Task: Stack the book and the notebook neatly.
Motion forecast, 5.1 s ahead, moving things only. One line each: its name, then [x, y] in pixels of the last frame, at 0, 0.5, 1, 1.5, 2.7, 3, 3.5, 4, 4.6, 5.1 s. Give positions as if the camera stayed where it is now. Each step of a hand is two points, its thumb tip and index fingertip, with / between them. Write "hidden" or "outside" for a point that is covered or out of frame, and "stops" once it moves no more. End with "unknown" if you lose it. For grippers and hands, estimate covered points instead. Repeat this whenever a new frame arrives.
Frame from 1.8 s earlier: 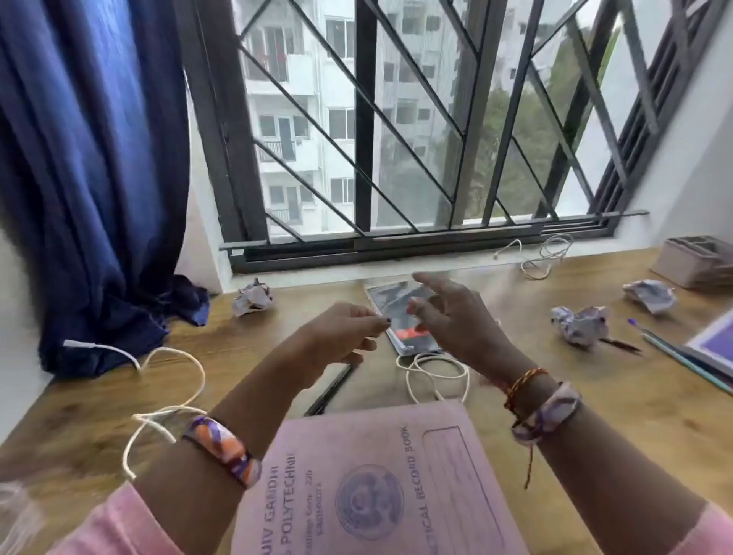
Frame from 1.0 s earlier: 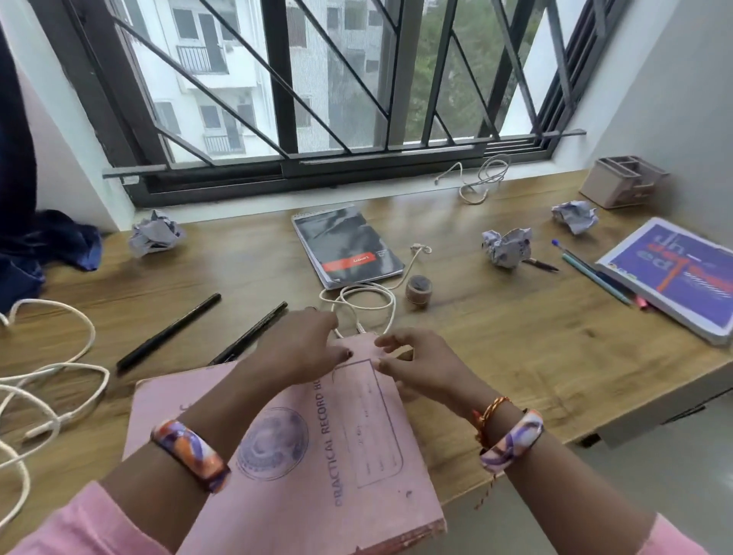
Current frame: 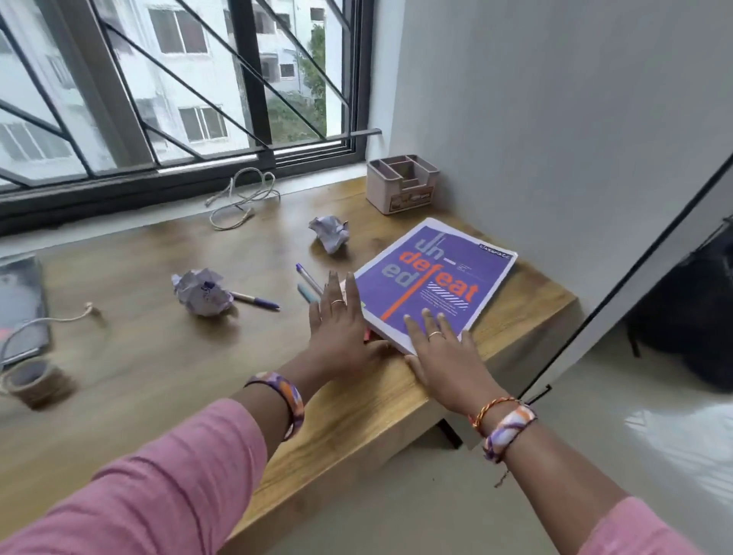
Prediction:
purple "undefeated" notebook: [433, 280] [435, 277] [437, 276] [454, 289] [455, 271] [439, 268] [437, 273] [452, 275] [476, 298] [476, 298]
pink pen: [368, 335] [327, 301] [340, 287] [300, 288] stops
teal pen: [307, 295] [277, 289] [256, 316] stops
clear blue ballpoint pen: [310, 281] [289, 272] [269, 286] stops
left hand: [397, 340]/[347, 270] [318, 304]/[322, 285] [343, 315]/[347, 284] [351, 310]/[347, 290] [386, 289]/[382, 277] [404, 284]/[392, 276] [397, 292]/[389, 284] [411, 307]/[400, 313] [410, 372]/[405, 372] [213, 515]/[219, 501]
right hand: [406, 351]/[409, 310] [442, 343]/[419, 304] [459, 339]/[441, 311] [510, 358]/[487, 338] [445, 289]/[457, 266] [435, 299]/[441, 269] [435, 304]/[439, 271] [454, 298]/[449, 287] [456, 402]/[432, 380] [275, 489]/[277, 489]

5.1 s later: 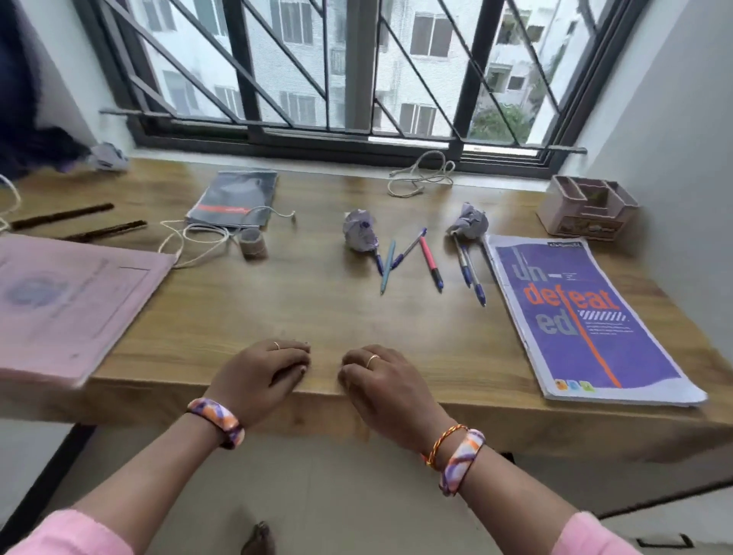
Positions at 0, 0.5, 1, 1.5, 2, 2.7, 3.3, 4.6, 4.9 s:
pink practical record book: [63, 300] [63, 300] [65, 318] [39, 292] [377, 278] [585, 329] [569, 309] [585, 313] [578, 309]
left hand: [303, 369]/[309, 369] [94, 283]/[96, 272] outside outside [284, 243]/[258, 224] [552, 274]/[524, 266] [542, 272]/[528, 266] [527, 310]/[531, 289] [527, 311]/[519, 289]
right hand: [346, 383]/[346, 386] [159, 307]/[139, 290] [57, 273]/[84, 244] [23, 231]/[53, 190] [408, 243]/[435, 220] [635, 310]/[637, 307] [612, 293]/[623, 299] [697, 342]/[694, 348] [667, 348]/[662, 339]

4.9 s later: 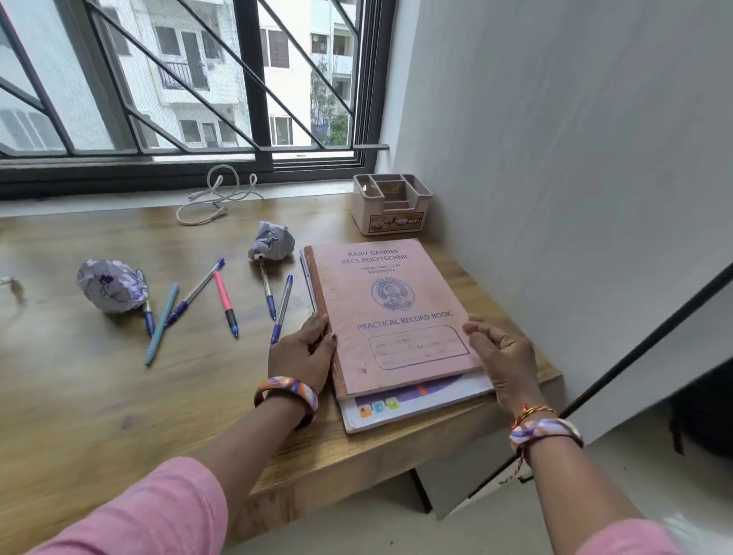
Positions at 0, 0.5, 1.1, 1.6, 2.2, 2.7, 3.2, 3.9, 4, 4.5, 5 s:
pink practical record book: [395, 311] [389, 310] [391, 310] [390, 306] [389, 307] [405, 356] stops
black spiral notepad with red stripe: outside outside outside outside outside outside outside outside outside outside [274, 199]
left hand: [333, 335]/[325, 310] [332, 335]/[326, 312] [334, 334]/[331, 320] [337, 337]/[333, 322] [337, 340]/[337, 324] [260, 498]/[288, 470] outside outside outside outside [203, 246]/[213, 237]
right hand: [468, 332]/[463, 323] [427, 370]/[455, 307] [432, 380]/[444, 322] [435, 375]/[444, 331] [434, 369]/[445, 329] [308, 475]/[289, 457] outside outside outside outside [302, 195]/[288, 196]

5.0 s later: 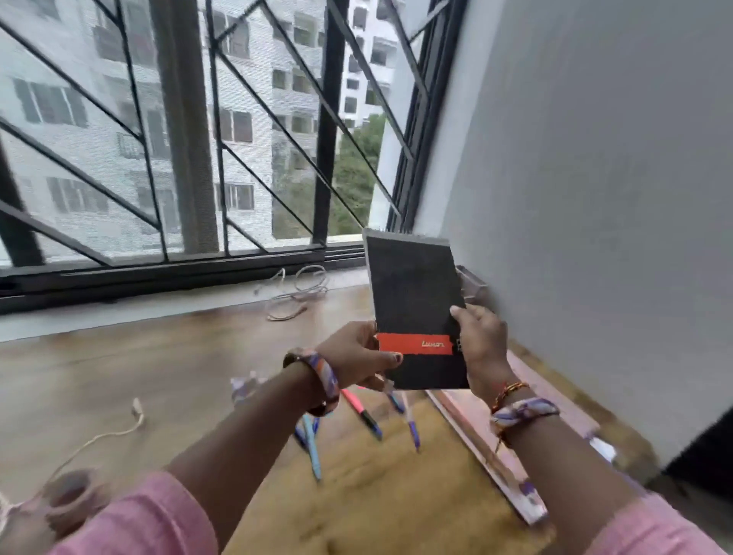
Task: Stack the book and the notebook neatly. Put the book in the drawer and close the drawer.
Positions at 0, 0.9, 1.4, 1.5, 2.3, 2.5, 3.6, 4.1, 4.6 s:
black spiral notepad with red stripe: [416, 309] [474, 374] [475, 381] stops
left hand: [395, 361]/[405, 353] [483, 393]/[445, 397] [472, 410]/[470, 407] [467, 419]/[477, 419] outside outside outside unknown
right hand: [452, 308]/[442, 309] [491, 376]/[490, 374] [489, 385]/[491, 379] [489, 385]/[490, 376] outside outside outside outside unknown

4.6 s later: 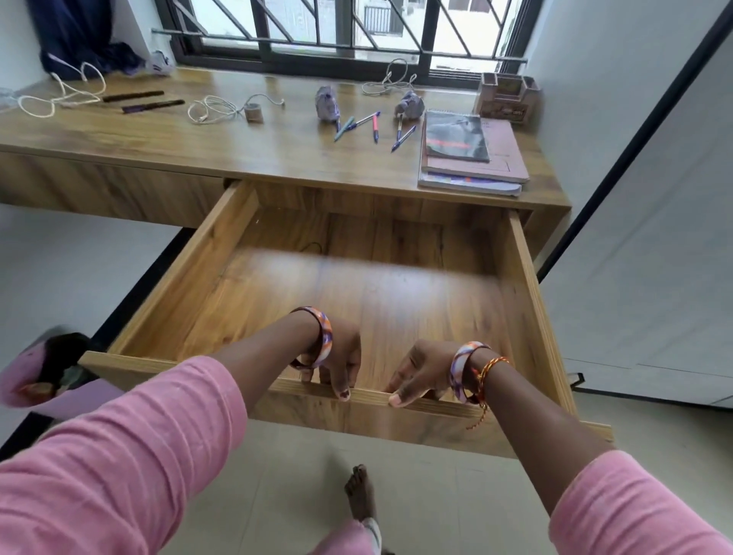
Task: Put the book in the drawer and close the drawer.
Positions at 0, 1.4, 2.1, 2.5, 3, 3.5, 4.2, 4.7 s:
purple "undefeated" notebook: [470, 185] [462, 239] [413, 380] [437, 332] [420, 331] [422, 334] [415, 328] [415, 328]
pink practical record book: [498, 155] [490, 179] [463, 299] [475, 262] [480, 245] [474, 243] [411, 235] [411, 235]
black spiral notepad with red stripe: [455, 136] [450, 161] [415, 280] [433, 246] [433, 240] [446, 246] [463, 248] [461, 250]
wooden desk drawer: [349, 412] [353, 423] [353, 423] [353, 423] [353, 423] [353, 423] [353, 423] [328, 412]
left hand: [311, 350]/[304, 372] [430, 173]/[421, 189] [389, 309]/[389, 312] [413, 265]/[406, 278] [405, 284]/[400, 264] [428, 308]/[400, 270] [401, 358]/[398, 323] [369, 409]/[358, 376]
right hand: [386, 402]/[380, 395] [508, 206]/[511, 214] [443, 371]/[481, 331] [442, 386]/[456, 325] [429, 314]/[427, 292] [435, 326]/[446, 330] [409, 292]/[428, 274] [433, 296]/[429, 274]

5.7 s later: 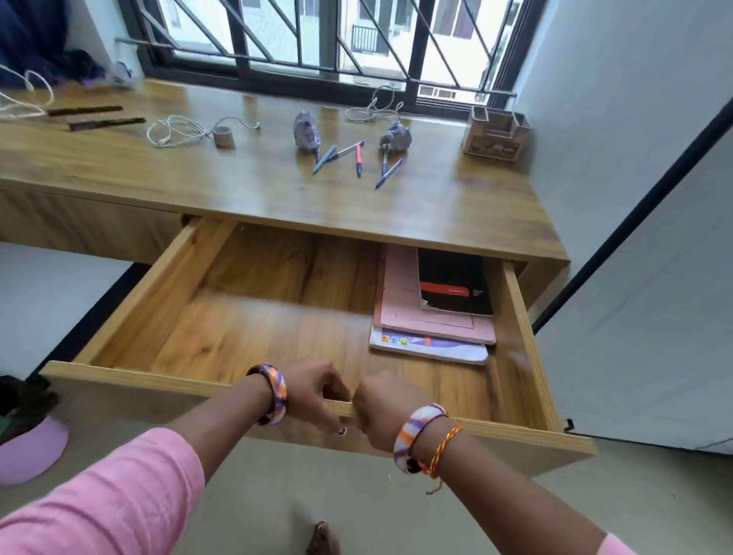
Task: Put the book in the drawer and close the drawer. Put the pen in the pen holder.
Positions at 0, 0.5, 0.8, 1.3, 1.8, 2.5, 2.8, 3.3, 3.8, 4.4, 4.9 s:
wooden desk drawer: [326, 421] [343, 320] [347, 283] [347, 252] [348, 247] hidden hidden hidden hidden hidden hidden
clear blue ballpoint pen: [384, 163] [384, 163] [384, 163] [384, 163] [384, 163] [384, 163] [385, 159] [430, 129] [522, 90] [518, 96] [515, 100]
clear blue ballpoint pen: [389, 173] [389, 173] [389, 173] [389, 173] [389, 173] [392, 164] [391, 169] [458, 122] [547, 80] [532, 90] [519, 99]
left hand: [344, 427]/[341, 415] [365, 313]/[368, 227] [360, 296]/[357, 239] [362, 252]/[365, 240] [358, 267]/[365, 239] [387, 159]/[379, 162] [383, 160]/[378, 164] [430, 128]/[424, 138] [524, 82]/[522, 83] [435, 78]/[430, 76] [341, 150]/[340, 150]
right hand: [363, 412]/[356, 405] [373, 303]/[370, 254] [378, 274]/[388, 225] [392, 250]/[390, 238] [386, 255]/[391, 239] [389, 178]/[378, 180] [391, 176]/[379, 179] [451, 126]/[452, 118] [549, 78]/[549, 75] [484, 86]/[489, 76] [360, 158]/[348, 162]

